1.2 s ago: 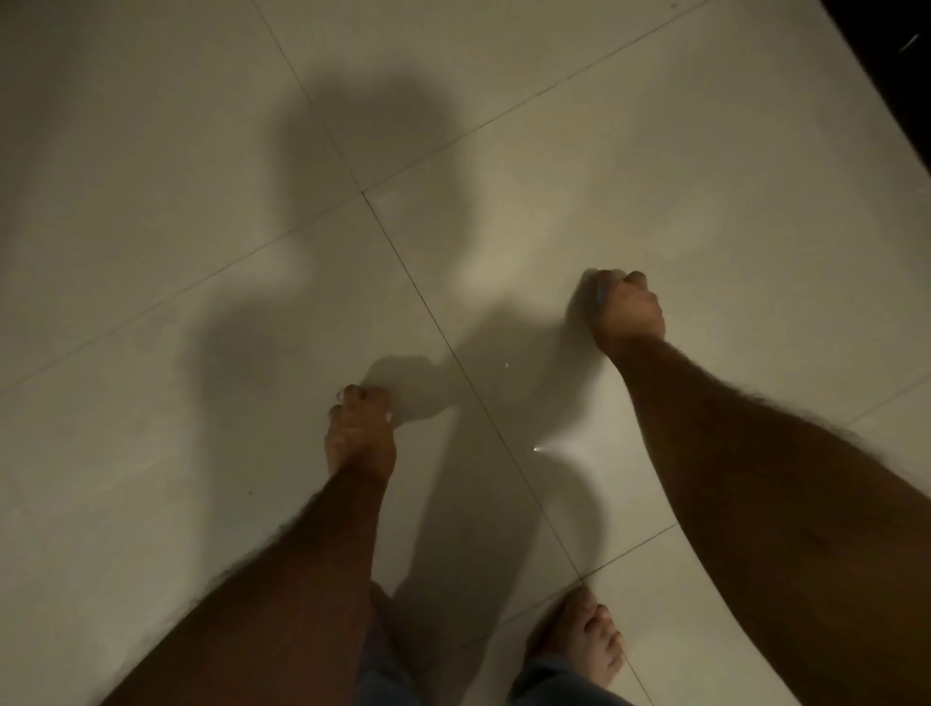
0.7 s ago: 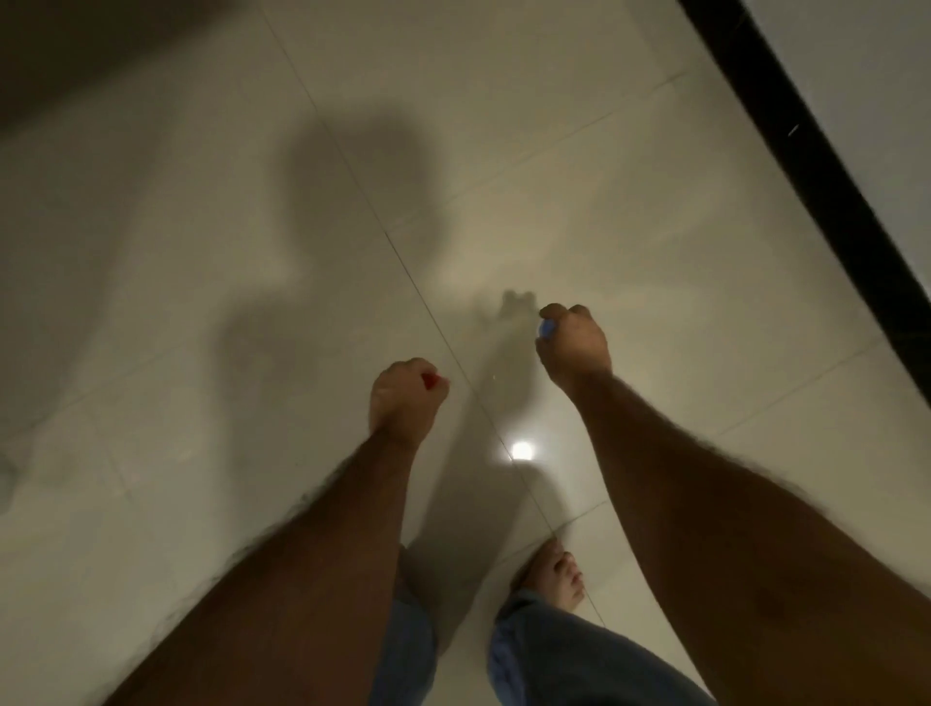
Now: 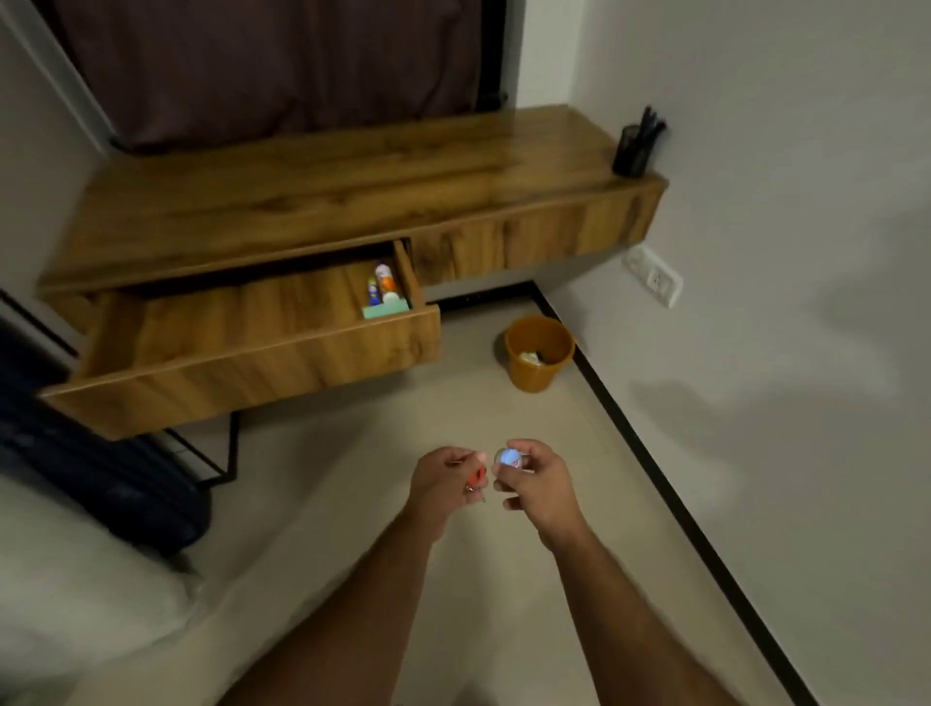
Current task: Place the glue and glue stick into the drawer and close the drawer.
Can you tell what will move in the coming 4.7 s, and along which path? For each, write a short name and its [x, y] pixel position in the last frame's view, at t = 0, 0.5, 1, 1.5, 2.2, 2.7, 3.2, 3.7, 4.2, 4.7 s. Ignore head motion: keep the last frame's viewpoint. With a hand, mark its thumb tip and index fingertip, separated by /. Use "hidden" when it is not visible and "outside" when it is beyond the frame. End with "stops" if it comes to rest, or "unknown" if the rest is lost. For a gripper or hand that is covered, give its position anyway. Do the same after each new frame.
small red object: [479, 476] [303, 353] [208, 325] [268, 281] [310, 326] [315, 328] stops
small round blue container: [511, 460] [350, 345] [266, 316] [327, 274] [331, 310] stops
wooden desk drawer: [255, 342] [255, 342] [255, 342] [255, 342] [255, 342] [255, 342] [255, 342] [255, 342] [255, 342] [273, 328]
left hand: [483, 458]/[483, 466] [317, 352]/[318, 339] [219, 323]/[222, 318] [273, 282]/[273, 281] [314, 324]/[320, 327] [324, 332]/[323, 337] [316, 328]/[319, 334] [273, 267]/[280, 280] [258, 335]/[265, 353] [243, 341]/[241, 347]
right hand: [500, 473]/[505, 451] [357, 365]/[366, 337] [276, 333]/[295, 315] [331, 289]/[349, 277] [340, 319]/[350, 320] [345, 320]/[353, 321] [342, 319]/[353, 317] [305, 277]/[313, 282] [277, 329]/[290, 348] [287, 335]/[293, 328]

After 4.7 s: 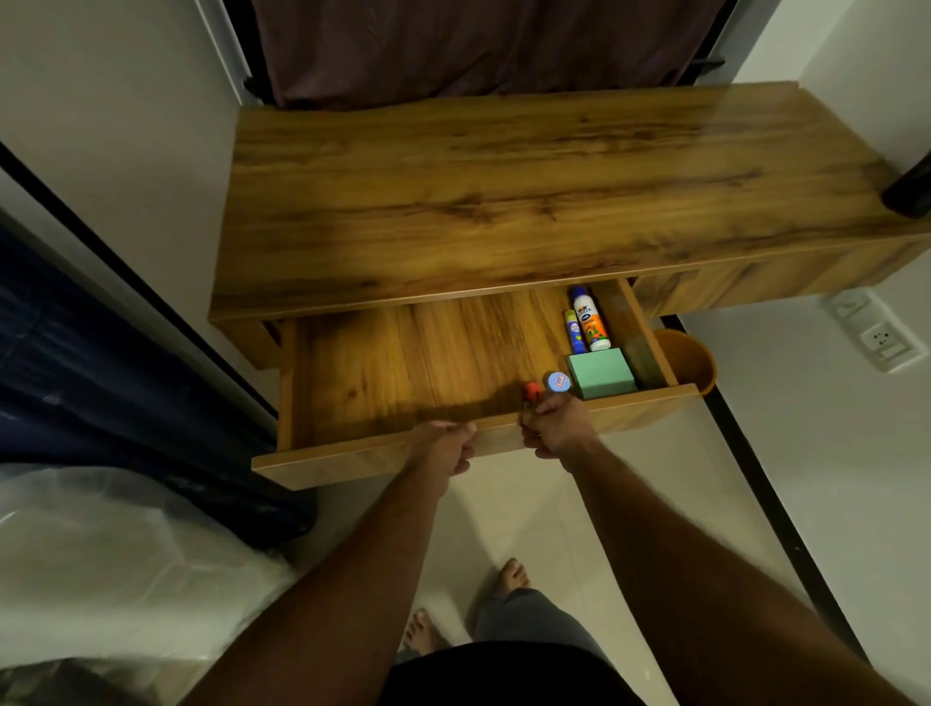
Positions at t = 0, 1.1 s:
wooden desk drawer: [468, 378] [462, 324]
left hand: [472, 423]/[471, 432] [440, 322]/[441, 313]
right hand: [524, 419]/[535, 414] [511, 313]/[504, 309]

